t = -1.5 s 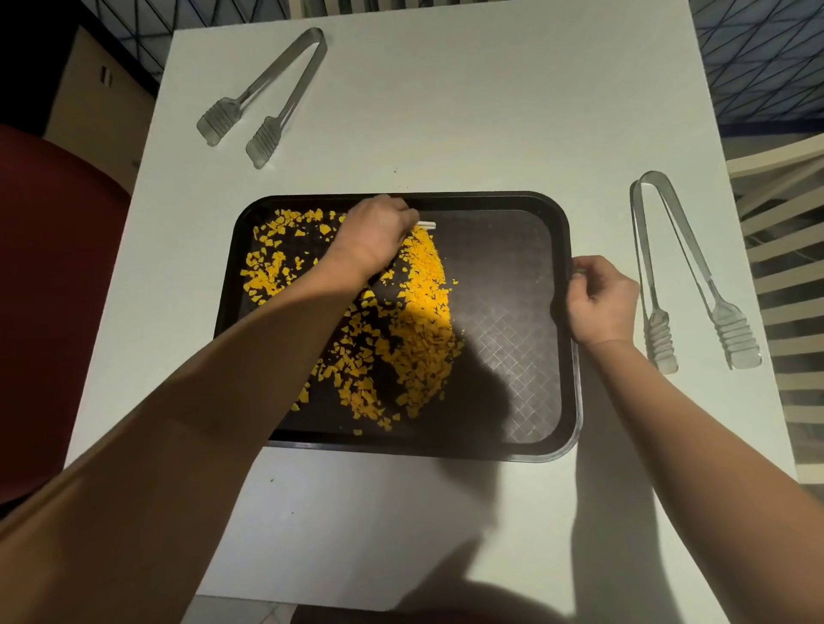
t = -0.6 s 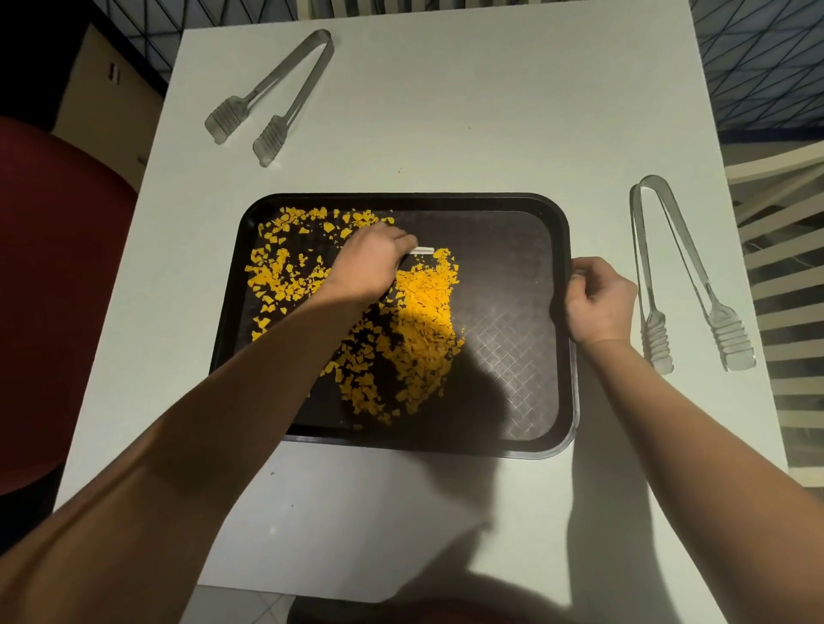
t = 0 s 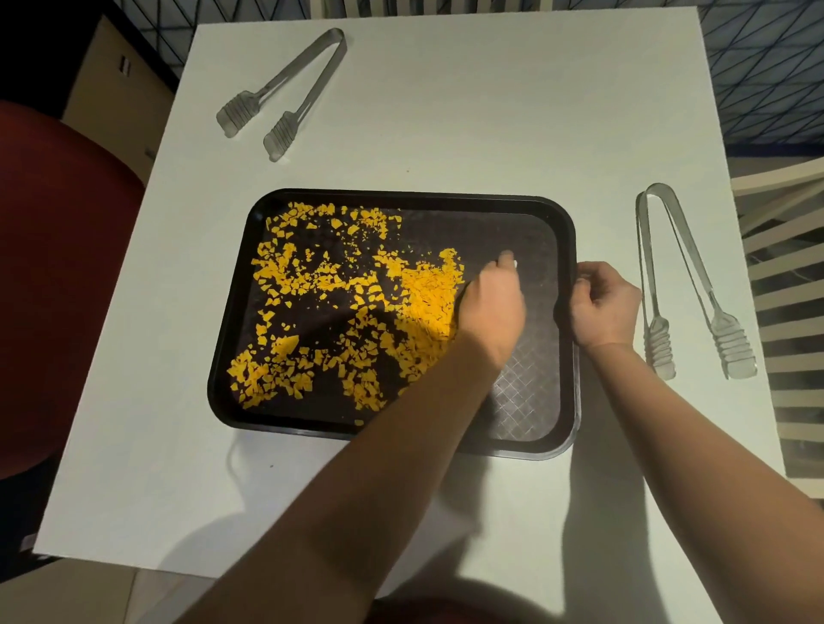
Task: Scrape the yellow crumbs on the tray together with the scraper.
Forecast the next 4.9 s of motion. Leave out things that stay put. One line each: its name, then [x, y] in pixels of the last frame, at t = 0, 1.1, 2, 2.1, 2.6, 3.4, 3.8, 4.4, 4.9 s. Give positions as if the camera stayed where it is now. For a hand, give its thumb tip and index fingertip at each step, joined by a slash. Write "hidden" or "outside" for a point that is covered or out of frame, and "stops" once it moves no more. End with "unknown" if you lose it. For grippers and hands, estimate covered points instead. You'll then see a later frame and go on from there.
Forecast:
small white scraper: [514, 265] [470, 239] [489, 319] [461, 308] [505, 341] [464, 402] [426, 344] [465, 332] [475, 304]
yellow crumbs: [386, 309] [374, 301] [381, 311] [378, 309] [386, 318] [379, 317] [378, 301] [378, 308] [370, 310]
left hand: [500, 282]/[502, 259] [467, 255]/[465, 240] [479, 351]/[481, 341] [454, 340]/[458, 330] [495, 351]/[497, 330] [447, 403]/[454, 398] [411, 360]/[419, 346] [448, 339]/[457, 322] [462, 316]/[465, 297]
right hand: [584, 279]/[571, 271] [584, 279]/[570, 272] [585, 281]/[571, 272] [583, 280]/[572, 271] [576, 322]/[571, 294] [576, 321]/[574, 293] stops

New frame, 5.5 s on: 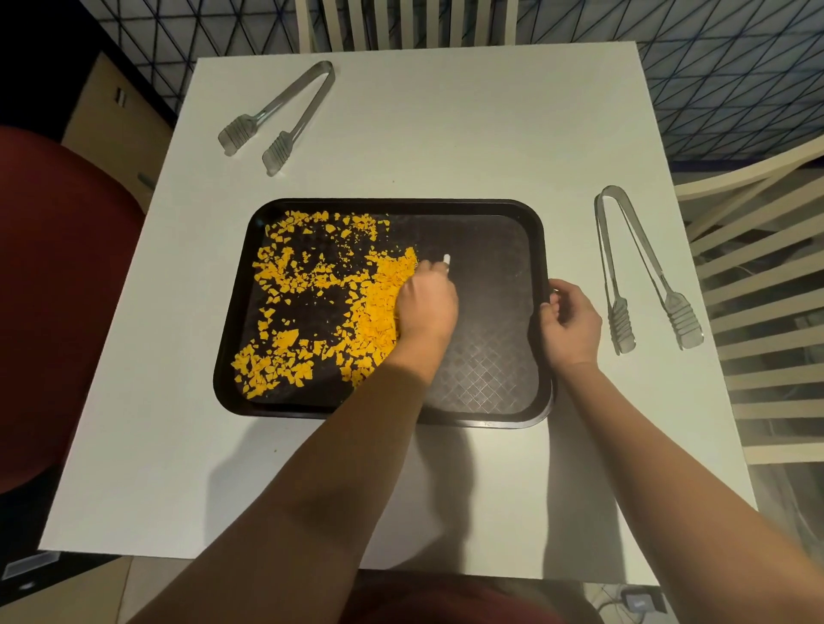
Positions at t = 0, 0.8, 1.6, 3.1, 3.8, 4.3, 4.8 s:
small white scraper: [447, 260] [456, 251] [467, 293] [355, 282] [375, 212] [388, 213] [378, 221]
left hand: [439, 273]/[438, 268] [452, 260]/[451, 256] [459, 301]/[459, 292] [341, 291]/[350, 281] [360, 204]/[365, 202] [347, 260]/[366, 243] [345, 239]/[361, 227]
right hand: [550, 306]/[548, 283] [549, 306]/[546, 285] [551, 307]/[546, 284] [548, 304]/[545, 285] [453, 300]/[459, 282] stops

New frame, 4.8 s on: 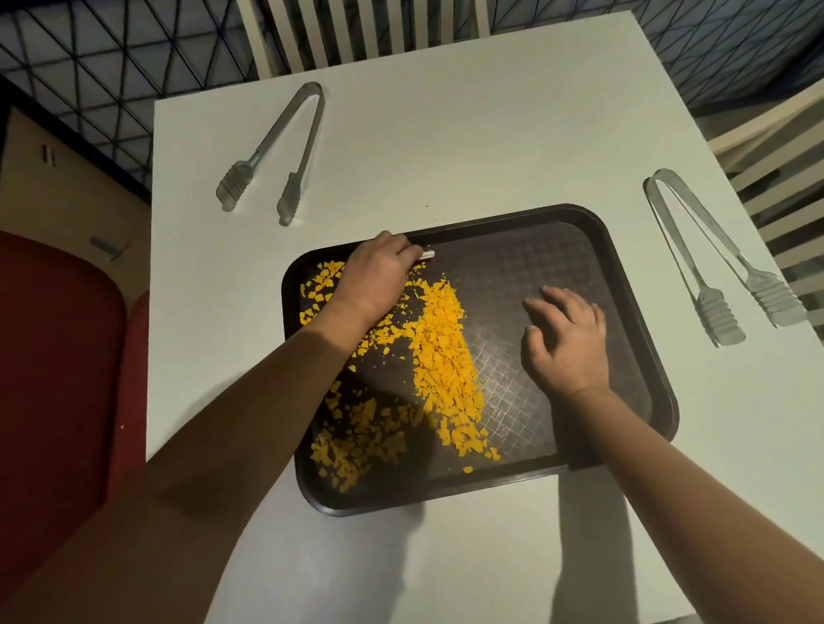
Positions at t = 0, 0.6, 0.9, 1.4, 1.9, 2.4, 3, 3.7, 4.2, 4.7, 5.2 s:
small white scraper: [426, 255] [435, 269] [422, 242] [417, 241] [428, 241] [434, 264] [434, 296] [463, 289] [449, 230] [437, 275] [448, 275]
left hand: [392, 281]/[408, 265] [410, 267]/[422, 249] [391, 268]/[402, 254] [391, 280]/[402, 260] [406, 253]/[414, 236] [420, 257]/[433, 247] [409, 294]/[436, 283] [436, 287]/[458, 281] [419, 263]/[431, 256] [415, 269]/[433, 255] [426, 272]/[448, 264]
right hand: [534, 324]/[528, 304] [589, 325]/[628, 291] [589, 324]/[629, 292] [588, 325]/[630, 292] [590, 324]/[631, 291] [588, 324]/[630, 290] [588, 323]/[630, 289] [588, 323]/[631, 288] [585, 315]/[625, 280] stops

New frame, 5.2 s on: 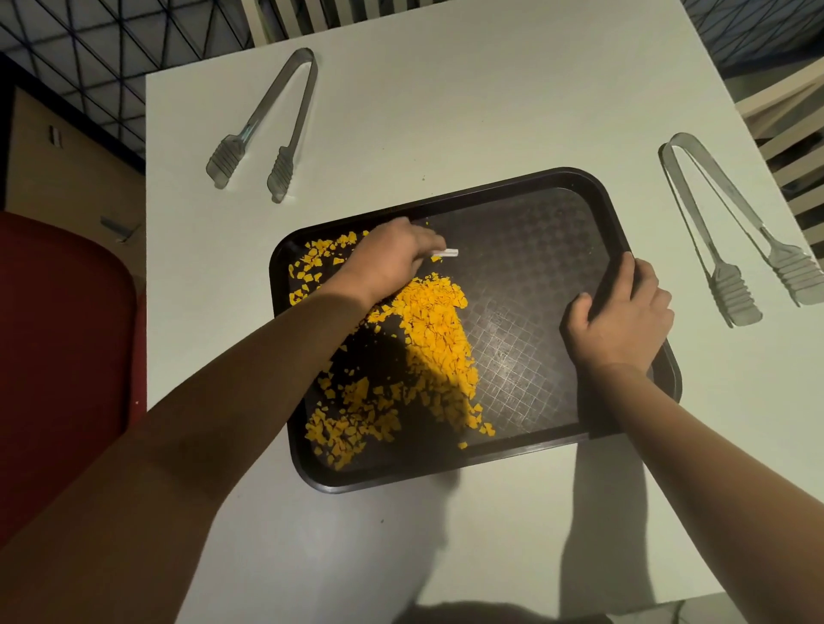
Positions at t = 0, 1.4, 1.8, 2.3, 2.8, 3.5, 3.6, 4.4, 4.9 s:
small white scraper: [444, 252] [434, 273] [424, 279] [409, 308] [463, 276] [436, 302] [448, 282] [424, 279] [442, 274]
yellow crumbs: [416, 342] [415, 353] [414, 351] [414, 354] [415, 355] [408, 364] [408, 364] [402, 365] [401, 365]
left hand: [421, 249]/[444, 241] [415, 271]/[431, 254] [391, 276]/[417, 259] [394, 303]/[407, 299] [442, 274]/[454, 260] [394, 290]/[425, 281] [410, 277]/[436, 264] [390, 277]/[408, 266] [410, 270]/[427, 258]

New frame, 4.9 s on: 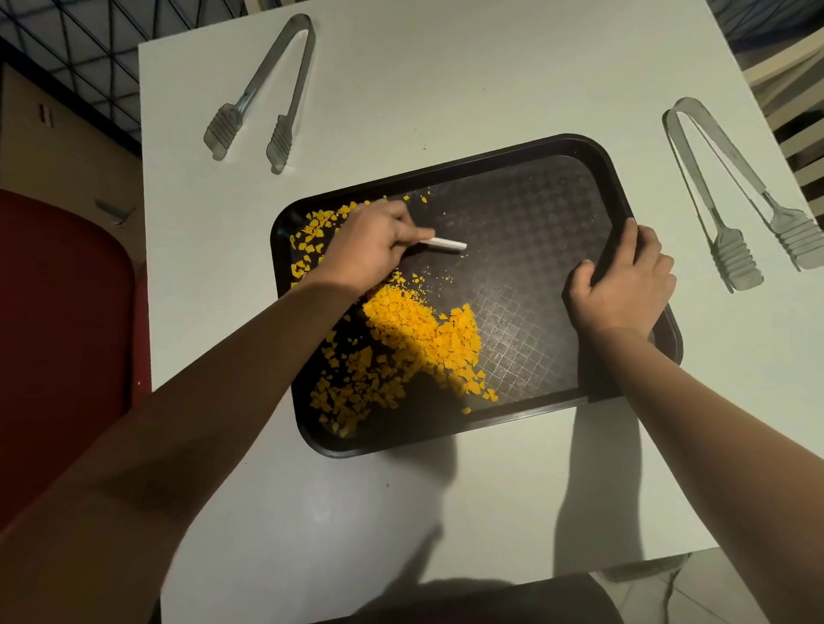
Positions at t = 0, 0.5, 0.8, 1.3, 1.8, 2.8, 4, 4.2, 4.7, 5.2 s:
small white scraper: [444, 243] [433, 270] [408, 194] [415, 226] [427, 214] [400, 211] [453, 256] [446, 259] [476, 251] [449, 234]
dark brown plastic tray: [466, 291] [464, 290] [466, 293] [467, 295] [467, 296] [469, 291] [432, 314] [424, 318] [427, 330] [427, 328]
yellow crumbs: [404, 335] [406, 334] [403, 333] [403, 334] [402, 335] [424, 338] [351, 303] [344, 303] [347, 310] [350, 308]
left hand: [412, 239]/[430, 227] [403, 261]/[419, 253] [383, 199]/[389, 188] [390, 228]/[398, 217] [401, 216]/[409, 205] [397, 237]/[393, 225] [440, 276]/[437, 270] [447, 291]/[446, 286] [467, 282]/[470, 283] [452, 261]/[449, 255]
right hand: [591, 261]/[636, 222] [591, 260]/[636, 223] [591, 260]/[636, 223] [590, 261]/[635, 223] [590, 261]/[635, 224] [591, 262]/[636, 225] [549, 213]/[535, 199] [555, 235]/[543, 218] [547, 249]/[544, 232] [531, 233]/[525, 219]

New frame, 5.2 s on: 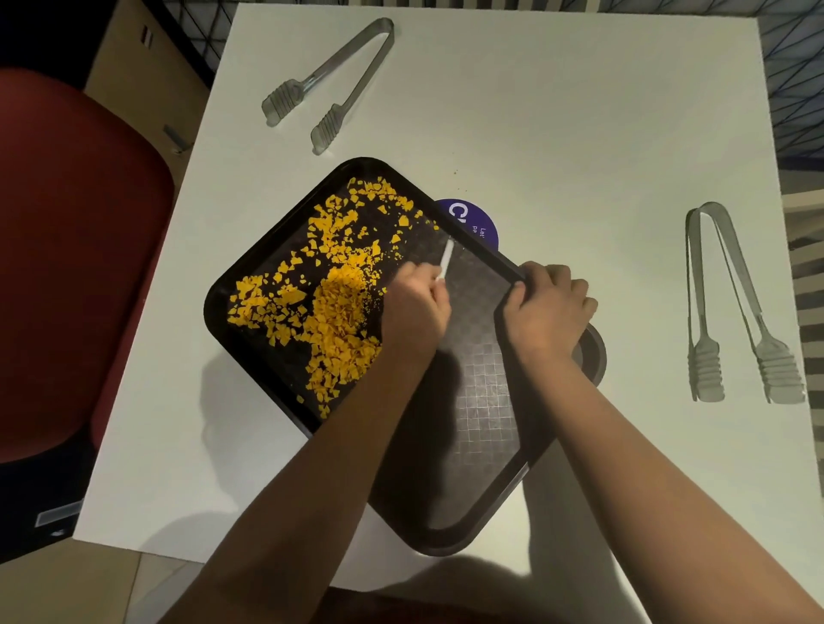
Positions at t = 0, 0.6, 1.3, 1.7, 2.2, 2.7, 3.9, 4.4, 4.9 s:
small white scraper: [445, 259] [412, 245] [427, 236] [381, 219] [392, 203] [397, 202] [356, 201] [357, 191] [365, 183]
yellow crumbs: [333, 296] [334, 293] [332, 291] [323, 288] [323, 283] [326, 287] [306, 286] stops
left hand: [440, 284]/[440, 277] [416, 267]/[416, 263] [419, 256]/[421, 254] [385, 236]/[381, 231] [388, 220]/[385, 215] [402, 213]/[400, 210] [365, 214]/[361, 214] [378, 206]/[377, 205] [375, 195]/[375, 195]

